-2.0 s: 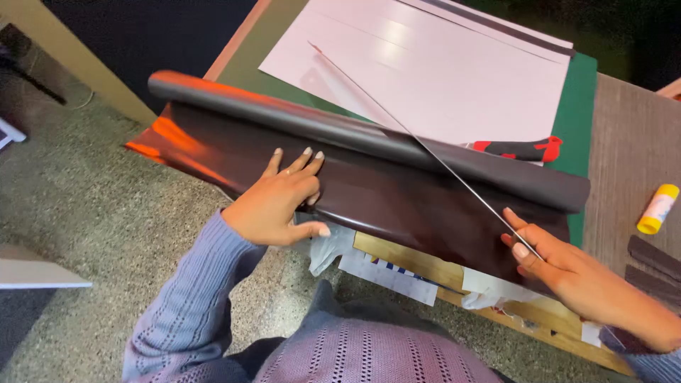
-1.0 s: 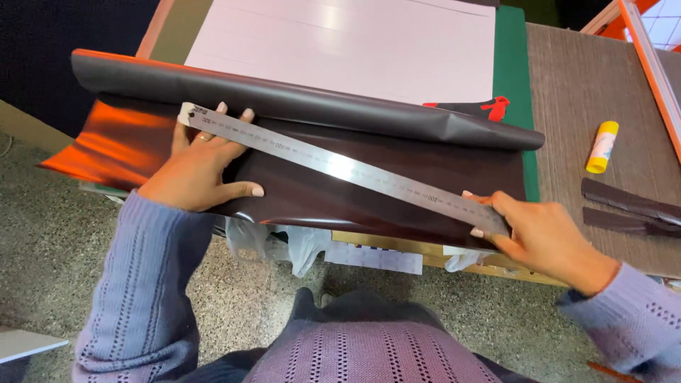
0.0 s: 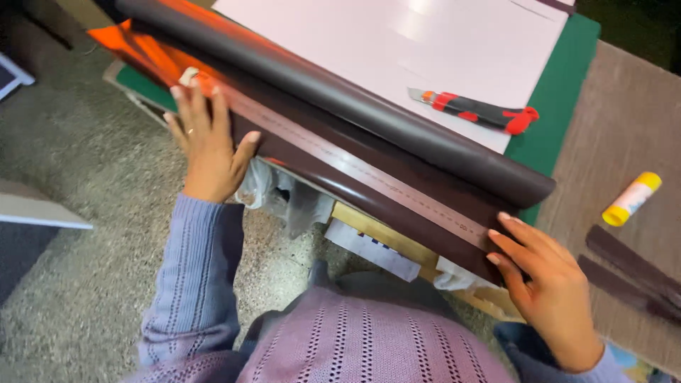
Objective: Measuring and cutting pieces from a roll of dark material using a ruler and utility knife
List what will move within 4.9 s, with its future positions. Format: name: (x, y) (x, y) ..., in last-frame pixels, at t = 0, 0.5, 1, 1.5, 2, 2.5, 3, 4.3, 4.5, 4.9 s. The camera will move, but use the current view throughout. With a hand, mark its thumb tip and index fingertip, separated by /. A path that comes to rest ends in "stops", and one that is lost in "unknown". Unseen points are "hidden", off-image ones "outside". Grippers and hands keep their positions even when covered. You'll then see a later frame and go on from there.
long steel ruler: (340, 160) (363, 163) (342, 165) (339, 166) (348, 165) (334, 168) (323, 169) (321, 171) (319, 168) (324, 173)
roll of dark brown material: (335, 112) (349, 104) (350, 108) (350, 106) (352, 105) (351, 110) (352, 104) stops
left hand: (258, 133)/(218, 87) (264, 125)/(254, 91) (260, 121)/(233, 108) (276, 139)/(237, 110) (300, 165)/(204, 98) (301, 167)/(247, 97) (299, 170)/(259, 116) (294, 163)/(251, 101) stops
right hand: (494, 257)/(492, 234) (524, 265)/(529, 251) (513, 261)/(519, 244) (507, 266)/(508, 241) (512, 258)/(501, 243) (492, 269)/(472, 240) (481, 265)/(475, 243) (464, 275)/(471, 247) (457, 282)/(473, 247) (456, 278)/(474, 257)

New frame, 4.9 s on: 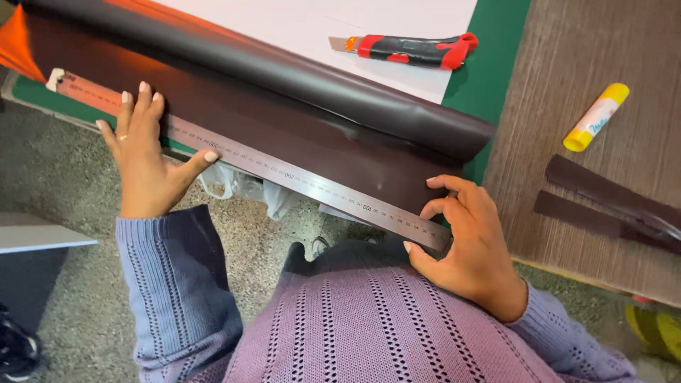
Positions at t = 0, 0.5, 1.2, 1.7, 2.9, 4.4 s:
long steel ruler: (250, 160) (254, 160) (253, 161) (258, 154) (282, 153) (249, 153)
roll of dark brown material: (271, 77) (271, 77) (271, 77) (241, 56) (290, 57) (290, 57)
red and black utility knife: (405, 50) (405, 50) (405, 50) (405, 50) outside (113, 93)
left hand: (219, 155)/(162, 97) (218, 155)/(164, 97) (218, 157)/(162, 98) (223, 150)/(162, 93) (245, 148)/(124, 104) (231, 154)/(121, 106)
right hand: (412, 244)/(425, 220) (412, 246)/(427, 222) (420, 239)/(437, 203) (422, 128)/(421, 74) outside (166, 121)/(120, 90)

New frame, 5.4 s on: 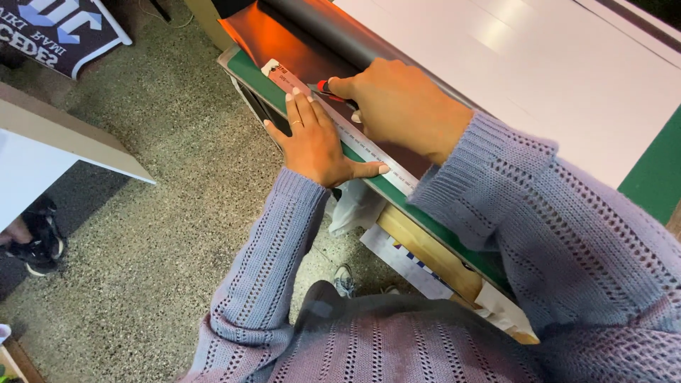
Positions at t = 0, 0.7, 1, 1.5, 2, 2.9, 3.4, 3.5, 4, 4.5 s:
long steel ruler: (396, 174) (402, 190) (404, 187) (411, 193) (411, 193) (397, 186) stops
red and black utility knife: (340, 96) (359, 119) (381, 137) (435, 187) (457, 203) (478, 225) (540, 282) (551, 294) (626, 371) outside
left hand: (387, 173)/(308, 96) (382, 173)/(310, 98) (382, 173)/(310, 99) (384, 171)/(305, 94) (407, 187)/(350, 139) (421, 213)/(344, 127) (414, 211)/(345, 150) (417, 210)/(353, 164) (413, 209)/(359, 177) (418, 214)/(343, 129)
right hand: (365, 119)/(333, 92) (386, 156)/(368, 129) (413, 174)/(387, 141) (477, 236)/(441, 190) (512, 256)/(457, 204) (540, 277)/(478, 224) (585, 358)/(535, 284) (620, 371)/(550, 301) outside/(629, 366) outside

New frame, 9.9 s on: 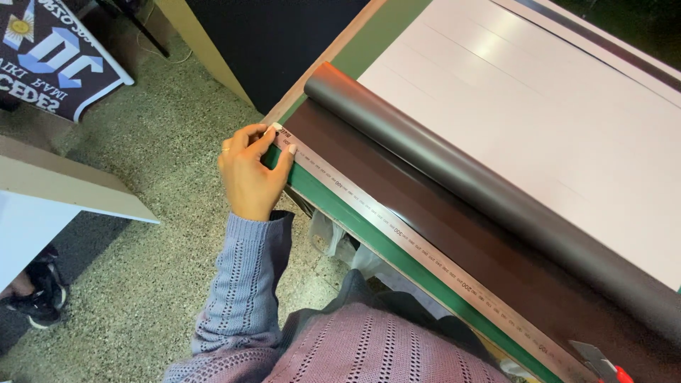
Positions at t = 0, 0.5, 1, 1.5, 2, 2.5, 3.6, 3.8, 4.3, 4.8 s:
long steel ruler: (415, 243) (414, 244) (396, 226) (381, 223) (376, 224) (379, 227) (374, 220) (380, 225) (397, 232) (404, 245)
red and black utility knife: hidden hidden (559, 231) (306, 141) (293, 133) (297, 140) (348, 181) (365, 194) (402, 224) (532, 263)
left hand: (292, 150)/(274, 131) (304, 158)/(283, 132) (336, 181)/(289, 148) (339, 193)/(284, 142) (323, 186)/(281, 142) (338, 200)/(282, 142) (350, 199)/(280, 139) (349, 197)/(279, 138) (346, 192)/(278, 137) (334, 209)/(272, 141)

